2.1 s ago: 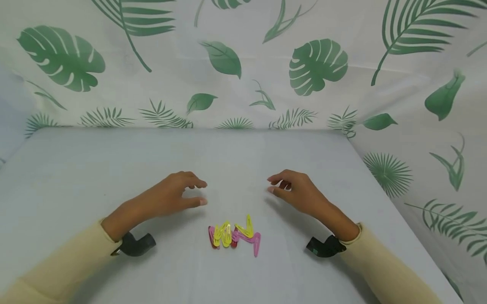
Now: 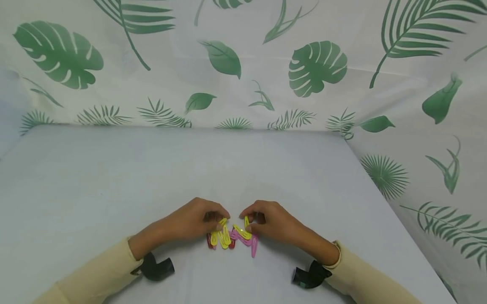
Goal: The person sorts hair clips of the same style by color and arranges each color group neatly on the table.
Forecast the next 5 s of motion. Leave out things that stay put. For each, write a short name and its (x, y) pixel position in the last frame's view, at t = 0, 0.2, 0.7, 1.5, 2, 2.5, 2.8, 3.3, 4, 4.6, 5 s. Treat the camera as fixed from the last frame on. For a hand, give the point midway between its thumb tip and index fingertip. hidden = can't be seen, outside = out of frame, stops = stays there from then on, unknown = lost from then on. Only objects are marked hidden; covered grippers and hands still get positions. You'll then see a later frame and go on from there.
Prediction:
yellow snap hair clip: (222, 224) (221, 217) (214, 197) (225, 180) stops
yellow snap hair clip: (247, 223) (248, 223) (250, 220) (252, 216) (247, 199) (239, 180) (233, 178) stops
left hand: (234, 222) (233, 214) (226, 192) (235, 175) stops
right hand: (253, 223) (253, 221) (256, 216) (256, 211) (256, 196) (247, 174) (242, 173) (240, 172) (241, 175) (245, 203) (247, 213)

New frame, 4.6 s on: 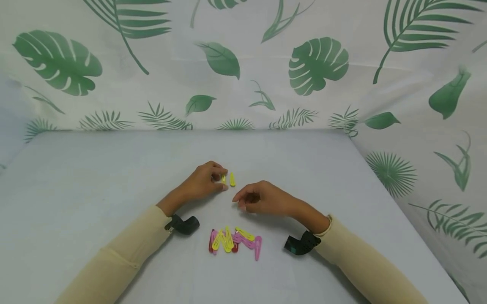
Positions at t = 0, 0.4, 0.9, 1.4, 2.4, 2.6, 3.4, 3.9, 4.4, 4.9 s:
yellow snap hair clip: (245, 235) (245, 235) (245, 235) (244, 234) hidden hidden (243, 221) (247, 218) (248, 203) (246, 184)
right hand: (247, 206) (248, 216) (249, 225) (249, 229) (249, 233) (249, 234) (249, 222) (249, 213) (252, 198) (251, 179)

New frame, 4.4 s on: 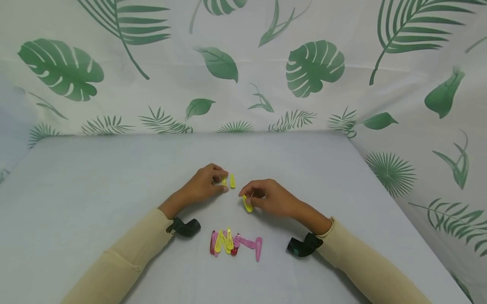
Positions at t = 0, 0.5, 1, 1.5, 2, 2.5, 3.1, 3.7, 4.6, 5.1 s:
yellow snap hair clip: (247, 203) (245, 185) (241, 179) stops
right hand: (252, 199) (250, 181) (248, 174) (247, 174) (248, 175) (250, 171) (251, 169) (243, 192) (241, 222) (236, 231)

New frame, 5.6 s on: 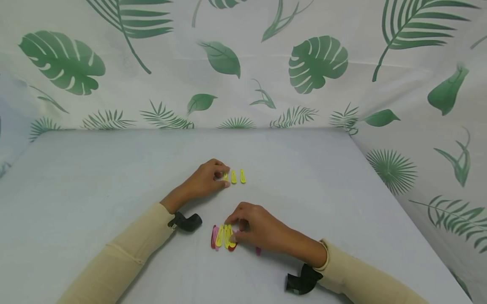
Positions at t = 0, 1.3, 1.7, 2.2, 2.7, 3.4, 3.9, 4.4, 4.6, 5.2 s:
yellow snap hair clip: (231, 234) (234, 221) (239, 207) (247, 187) (250, 178) stops
right hand: (236, 231) (239, 215) (244, 201) (252, 180) (256, 172) stops

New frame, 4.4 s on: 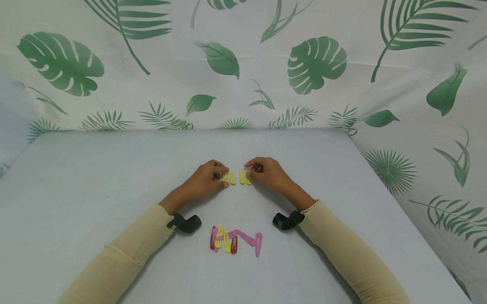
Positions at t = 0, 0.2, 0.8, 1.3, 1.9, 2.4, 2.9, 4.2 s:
right hand: (256, 170) (256, 170) (253, 170) (245, 183) (238, 207) (232, 224) (231, 230) (234, 231)

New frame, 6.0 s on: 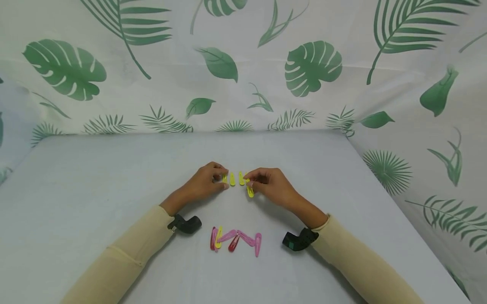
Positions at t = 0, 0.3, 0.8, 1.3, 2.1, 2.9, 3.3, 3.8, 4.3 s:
yellow snap hair clip: (250, 189) (253, 183) (256, 177) stops
right hand: (255, 182) (259, 176) (261, 171) (262, 170) (263, 169) (257, 170) (245, 189) (234, 210) (225, 230)

